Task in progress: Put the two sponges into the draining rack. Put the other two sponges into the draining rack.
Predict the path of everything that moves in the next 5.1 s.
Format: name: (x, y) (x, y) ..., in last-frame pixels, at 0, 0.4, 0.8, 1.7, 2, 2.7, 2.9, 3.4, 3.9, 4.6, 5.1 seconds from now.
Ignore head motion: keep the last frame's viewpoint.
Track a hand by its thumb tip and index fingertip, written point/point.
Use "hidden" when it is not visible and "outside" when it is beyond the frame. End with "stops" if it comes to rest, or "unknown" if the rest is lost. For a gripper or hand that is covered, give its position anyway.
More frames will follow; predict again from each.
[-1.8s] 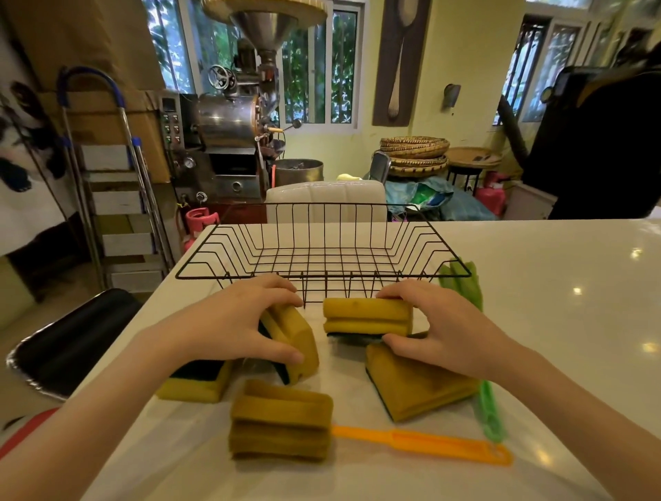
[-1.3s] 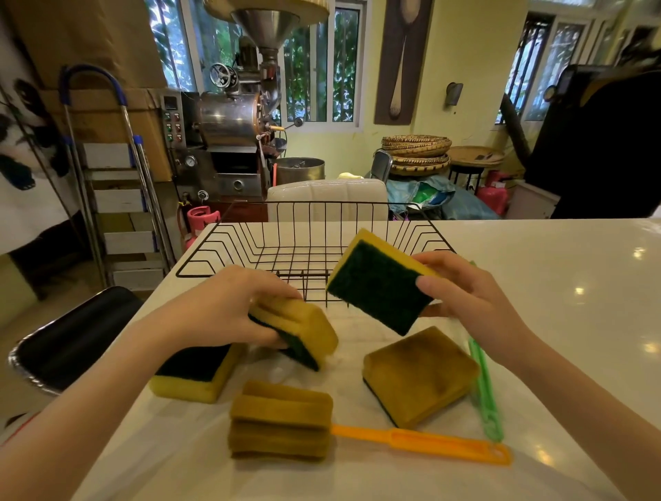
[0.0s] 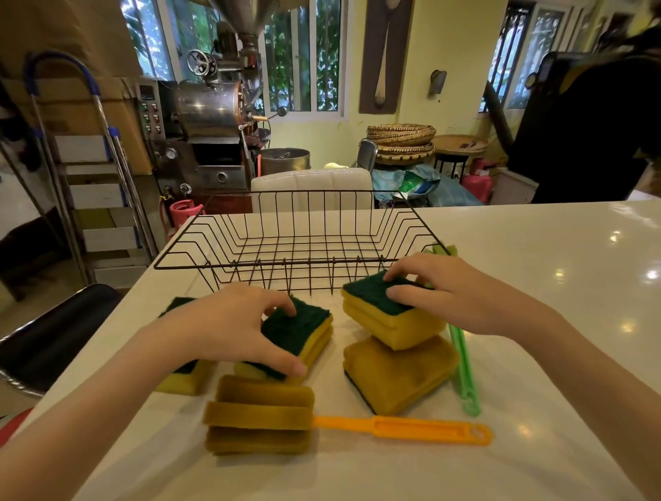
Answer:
yellow sponge with green scouring pad: (291, 339) (295, 330) (259, 250) (250, 236) (248, 241) (250, 244) (247, 243) stops
yellow sponge with green scouring pad: (393, 309) (387, 303) (375, 230) (302, 237) (290, 241) (288, 241) (288, 240) (286, 234) stops
yellow sponge with dark green scouring pad: (186, 356) (186, 356) (186, 356) (186, 356) (186, 356) (186, 356) (186, 356) (186, 356) (206, 341) (238, 325) (236, 330)
worn yellow sponge with green pad: (401, 372) (401, 372) (401, 372) (401, 372) (401, 372) (401, 372) (401, 372) (401, 372) (401, 372) (346, 320) (360, 326)
left hand: (307, 370)/(308, 310) (306, 352)/(312, 292) (261, 252)/(275, 220) (269, 235)/(257, 213) (269, 238)/(256, 224) (268, 232)/(256, 234) (266, 229)/(257, 224) (243, 265)/(252, 218) (237, 338)/(230, 288) (261, 323)/(257, 278) (256, 330)/(260, 291)
right hand: (384, 287)/(376, 279) (379, 308)/(374, 278) (382, 236)/(368, 203) (274, 237)/(296, 218) (263, 241)/(289, 223) (273, 249)/(285, 226) (281, 242)/(286, 225) (309, 296)/(281, 231) (398, 411)/(339, 336) (338, 293)/(335, 309) (348, 287)/(352, 284)

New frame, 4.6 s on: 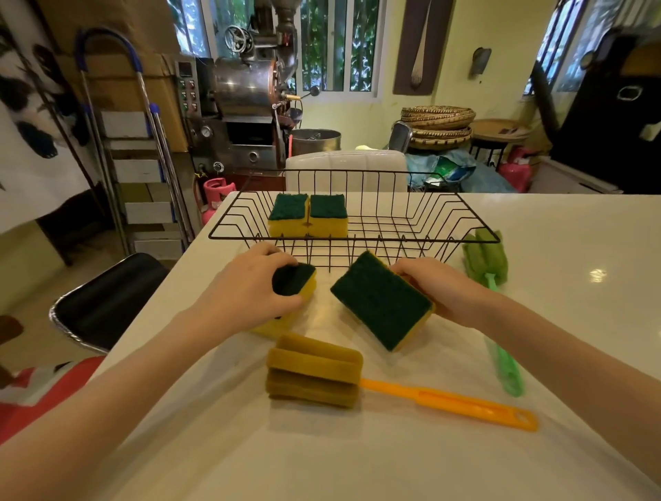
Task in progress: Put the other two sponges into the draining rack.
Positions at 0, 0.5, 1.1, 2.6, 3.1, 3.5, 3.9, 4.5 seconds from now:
yellow sponge with dark green scouring pad: (281, 295) (280, 300) (287, 287) (374, 208) (369, 214) stops
worn yellow sponge with green pad: (382, 300) (396, 306) (386, 306) (408, 193) (408, 208) (403, 219) (404, 219) (404, 214)
left hand: (307, 293)/(303, 251) (306, 298)/(306, 263) (305, 301)/(312, 260) (398, 217)/(391, 193) (388, 218)/(370, 207) (368, 227)/(376, 196) (369, 226)/(379, 195) (434, 219)/(435, 203)
right hand: (381, 270)/(377, 286) (393, 265)/(395, 263) (372, 336)/(381, 282) (388, 186)/(410, 179) (390, 209)/(409, 197) (386, 220)/(404, 212) (383, 220)/(406, 211) (415, 193)/(425, 164)

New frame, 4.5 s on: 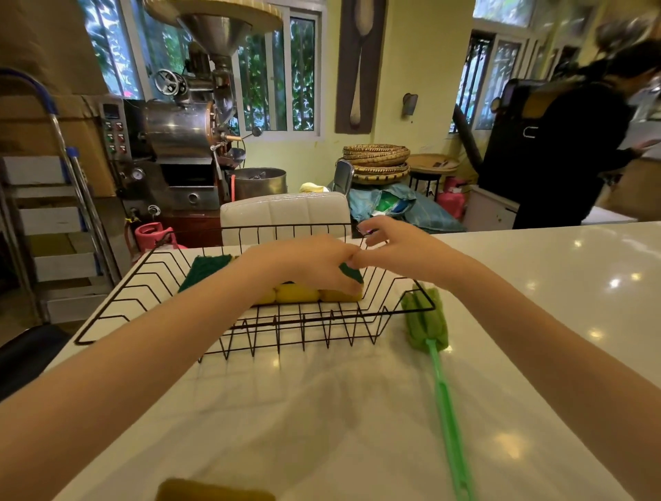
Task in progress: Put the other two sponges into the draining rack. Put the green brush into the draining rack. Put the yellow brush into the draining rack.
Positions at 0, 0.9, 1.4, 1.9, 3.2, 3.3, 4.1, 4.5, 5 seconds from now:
green sponge brush: (438, 372) (431, 364) (464, 302) (371, 233) (268, 302) (267, 306) stops
yellow sponge brush with orange handle: (222, 493) (222, 493) (222, 493) (222, 493) (222, 493) (222, 493) (222, 493) (222, 493) (308, 500)
left hand: (364, 286)/(366, 263) (486, 497)/(478, 434) (523, 409)/(514, 360) (365, 243)/(372, 218) (218, 315)/(221, 285) (216, 318)/(219, 288) (230, 306)/(237, 265) (280, 472)/(320, 330) outside/(300, 485)
right hand: (340, 259)/(352, 222) (402, 327)/(430, 311) (437, 257)/(461, 239) (322, 200)/(323, 166) (317, 304)/(314, 297) (314, 306)/(310, 305) (323, 291)/(304, 284) (327, 438)/(299, 353) outside

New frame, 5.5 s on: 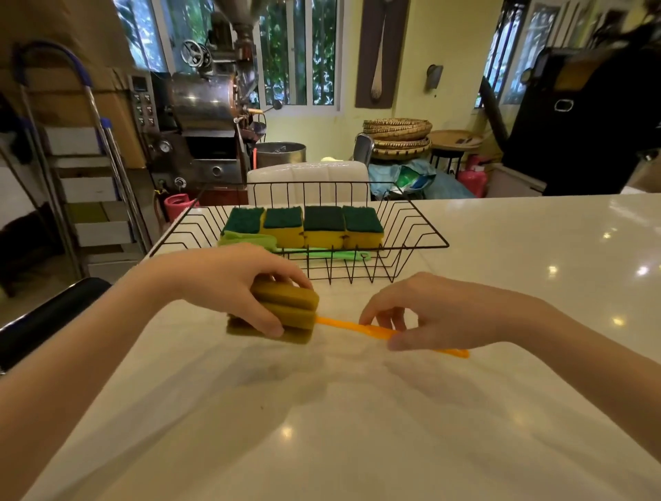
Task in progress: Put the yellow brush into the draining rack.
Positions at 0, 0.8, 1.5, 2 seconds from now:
yellow sponge brush with orange handle: (335, 323) (345, 134) (326, 232) (327, 274)
left hand: (290, 332)/(320, 290) (306, 170)/(323, 190) (260, 227)/(271, 228) (275, 260)/(284, 258)
right hand: (376, 343)/(351, 325) (323, 159)/(322, 138) (354, 199)/(338, 169) (354, 254)/(345, 243)

